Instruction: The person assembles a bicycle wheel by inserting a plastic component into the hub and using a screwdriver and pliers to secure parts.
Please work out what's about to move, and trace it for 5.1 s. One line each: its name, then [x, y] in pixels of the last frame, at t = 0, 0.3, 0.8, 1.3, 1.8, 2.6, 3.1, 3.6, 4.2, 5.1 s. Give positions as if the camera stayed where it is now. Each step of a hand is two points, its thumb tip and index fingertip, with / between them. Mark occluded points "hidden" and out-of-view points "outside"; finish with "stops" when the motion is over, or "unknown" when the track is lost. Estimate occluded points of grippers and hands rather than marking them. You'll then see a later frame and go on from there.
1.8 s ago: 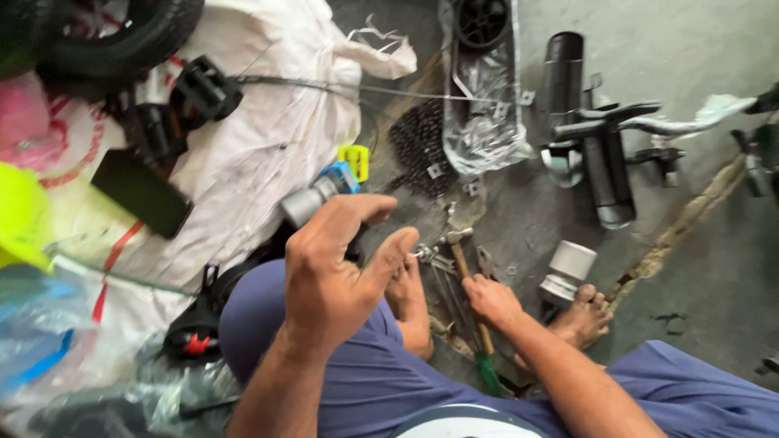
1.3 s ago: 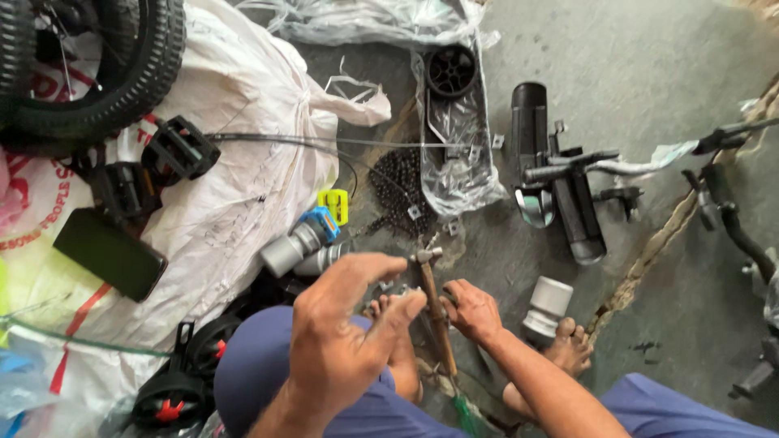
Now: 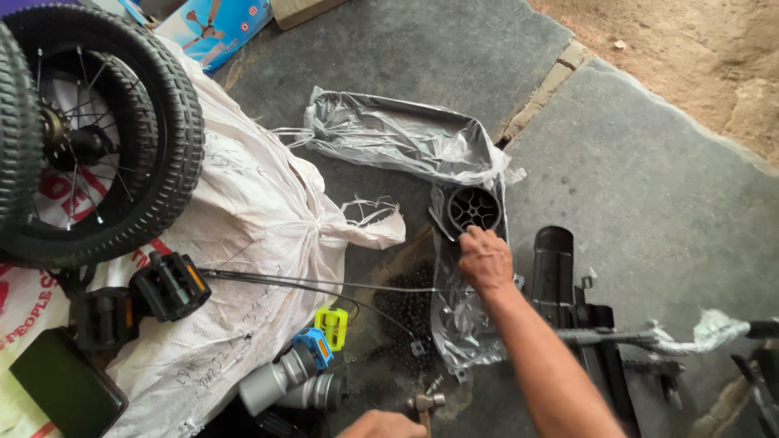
black plastic training wheel: [472, 211] [479, 333] hidden hidden hidden hidden hidden hidden hidden hidden
black metal wheel bracket: [443, 225] [558, 262] outside outside outside outside [605, 424] outside outside outside
left hand: outside/[422, 412] outside/[408, 416] [469, 423]/[474, 353] outside/[499, 404] outside/[529, 409] outside [422, 425]/[513, 407] [419, 426]/[527, 421] [443, 414]/[513, 390] outside/[543, 429]
right hand: [470, 246]/[464, 239] [535, 297]/[525, 284] outside outside outside outside outside/[601, 422] outside outside outside

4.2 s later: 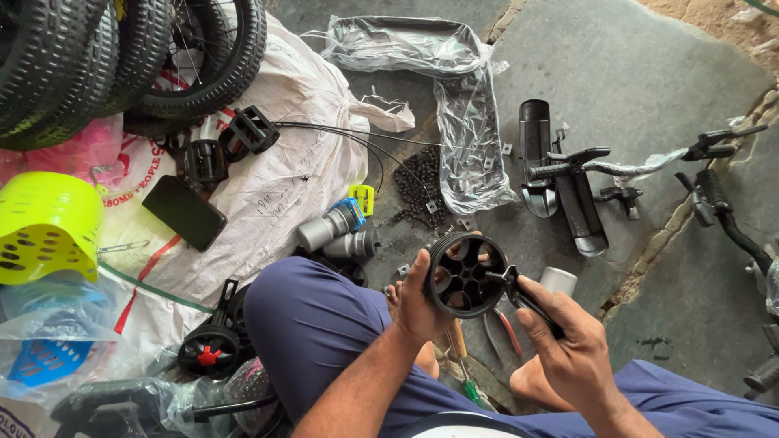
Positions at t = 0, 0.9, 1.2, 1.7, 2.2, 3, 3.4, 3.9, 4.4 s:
black plastic training wheel: [467, 275] [474, 291] [479, 294] [466, 289] [479, 296] [488, 283] [511, 297] [520, 293] [547, 268]
black metal wheel bracket: [531, 304] [505, 299] [526, 308] [528, 307] [521, 309] [519, 295] [524, 362] [525, 355] [550, 334]
red star-shaped hub cap: hidden hidden hidden hidden hidden [465, 279] [491, 298] [492, 297] [452, 266]
left hand: [422, 250]/[473, 241] [431, 261]/[490, 253] [453, 274]/[487, 262] [420, 250]/[493, 250] [444, 267]/[494, 264] [481, 295]/[483, 249] [528, 348]/[497, 272] [508, 310]/[495, 287] [461, 270]/[448, 263]
right hand: [521, 316]/[523, 280] [506, 320]/[503, 283] [505, 322]/[498, 286] [531, 320]/[528, 288] [514, 308]/[521, 303] [526, 300]/[528, 295] [544, 297]/[511, 283] [548, 284]/[515, 281] [592, 267]/[554, 260]

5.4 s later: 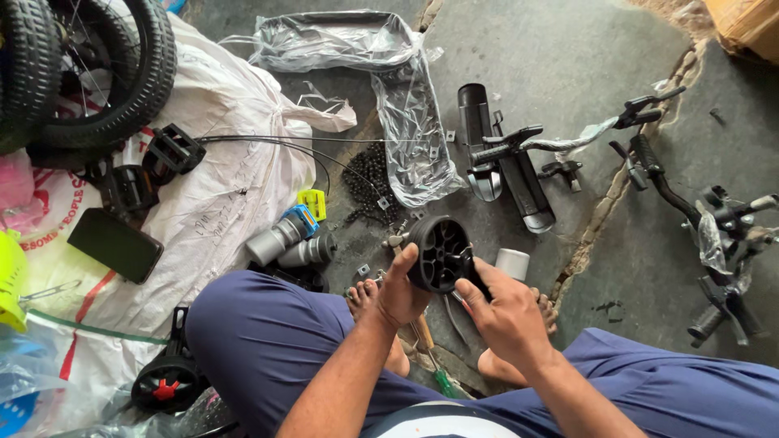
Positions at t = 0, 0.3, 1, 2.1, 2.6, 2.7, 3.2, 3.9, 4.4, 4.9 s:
black plastic training wheel: [438, 253] [445, 260] [467, 261] [416, 241] [441, 249] [446, 251] [447, 254] [425, 258] [422, 264] [426, 255]
black metal wheel bracket: [477, 277] [467, 273] [451, 346] [356, 309] [381, 306] [384, 307] [381, 305] [375, 312] [371, 318] [376, 313]
left hand: [412, 244]/[450, 237] [430, 254]/[458, 242] [436, 264]/[423, 229] [409, 256]/[401, 214] [435, 262]/[429, 213] [440, 265]/[436, 215] [439, 270]/[440, 215] [413, 266]/[414, 225] [406, 265]/[409, 240] [423, 278]/[415, 228]
right hand: [461, 282]/[469, 259] [462, 286]/[471, 259] [448, 317]/[445, 296] [463, 290]/[469, 289] [464, 246]/[465, 237] [459, 250]/[459, 242] [460, 260]/[457, 248] [481, 263]/[484, 257] [469, 288]/[473, 278] [499, 241]/[498, 223]

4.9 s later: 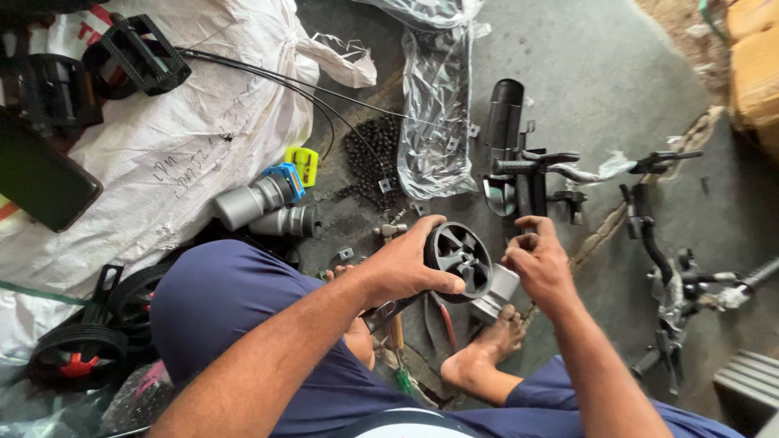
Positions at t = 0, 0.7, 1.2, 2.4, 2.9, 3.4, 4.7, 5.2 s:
black plastic training wheel: [459, 260] [509, 273] [511, 276] [491, 278] [478, 287] [478, 283] [470, 296] [462, 306]
black metal wheel bracket: [387, 313] [432, 304] [437, 306] [420, 301] [403, 305] [384, 309] [416, 277] hidden
small metal nut: [508, 252] [531, 282] [522, 282] [492, 275] [481, 286] [480, 281] [474, 296] [465, 308]
left hand: [459, 290]/[445, 221] [508, 307]/[510, 248] [514, 309]/[515, 255] [480, 292]/[492, 237] [469, 305]/[489, 244] [442, 326]/[487, 228] [426, 303]/[453, 282] [451, 324]/[454, 263]
right hand: [513, 249]/[515, 230] [544, 290]/[546, 275] [539, 287]/[535, 276] [506, 301]/[523, 255] [459, 343]/[515, 251] [479, 334]/[514, 256] [470, 342]/[502, 254] [478, 344]/[478, 268]

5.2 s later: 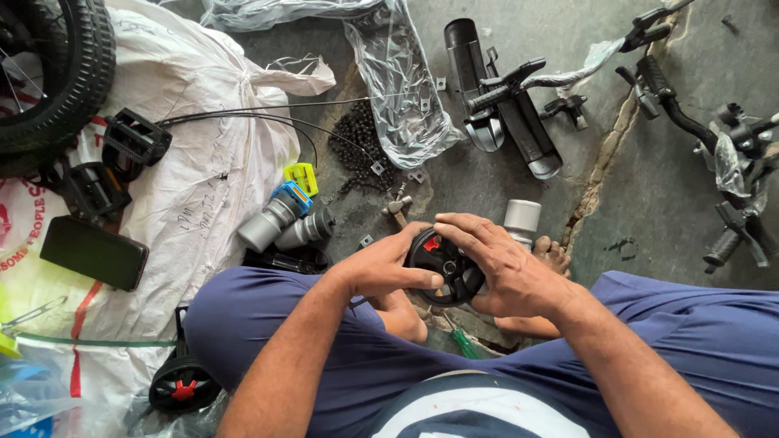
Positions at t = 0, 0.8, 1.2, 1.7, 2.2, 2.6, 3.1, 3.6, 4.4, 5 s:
black plastic training wheel: [446, 265] [427, 234] [431, 227] [438, 223] [443, 223] [443, 227] [444, 231] [447, 234] [438, 210] [398, 196]
red-handled pliers: [477, 282] [477, 282] [481, 286] [533, 226] [537, 250] [519, 237] [506, 233] [500, 234] [522, 222] [471, 248]
small metal nut: [449, 266] [430, 235] [436, 228] [443, 222] [448, 224] [449, 228] [453, 233] [459, 236] [443, 212] [399, 194]
left hand: [436, 284]/[437, 230] [427, 250]/[415, 208] [432, 243]/[416, 188] [445, 239]/[422, 179] [449, 249]/[429, 179] [449, 253]/[431, 181] [451, 255]/[432, 185] [453, 257]/[432, 189] [449, 241]/[415, 167] [409, 209]/[385, 171]
right hand: [475, 297]/[438, 226] [471, 251]/[475, 204] [483, 255]/[488, 258] [534, 272]/[534, 255] [551, 303]/[544, 273] [579, 268]/[535, 226] [557, 265]/[525, 215] [545, 274]/[519, 214] [549, 264]/[548, 243] [466, 276]/[476, 265]

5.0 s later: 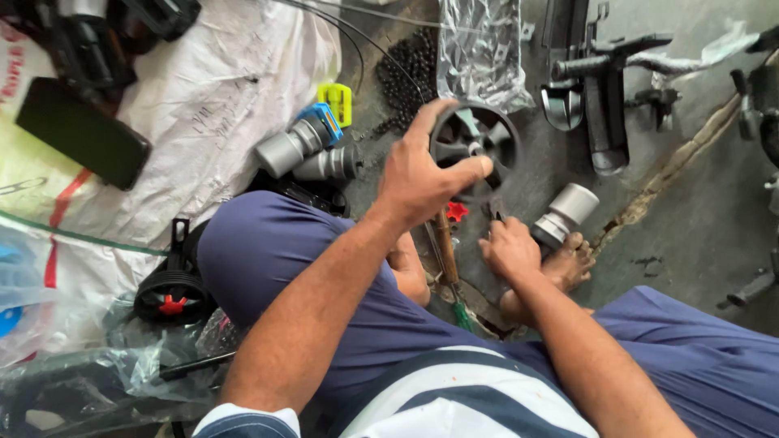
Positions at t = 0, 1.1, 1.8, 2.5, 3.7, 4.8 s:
black plastic training wheel: [473, 151] [491, 237] [399, 325] [401, 332] [411, 335] [415, 336]
green-handled screwdriver: [460, 311] [577, 253] [592, 310] [592, 302] [595, 295] [595, 305]
small metal nut: [475, 148] [495, 239] [403, 323] [405, 329] [416, 333] [422, 334]
left hand: [486, 172]/[463, 113] [497, 274]/[472, 176] [406, 383]/[365, 273] [389, 386]/[374, 280] [397, 384]/[392, 280] [400, 381]/[396, 281]
right hand: [482, 244]/[495, 235] [611, 288]/[600, 269] [511, 312]/[498, 281] [514, 330]/[477, 292] [449, 361]/[436, 277] [449, 350]/[443, 288]

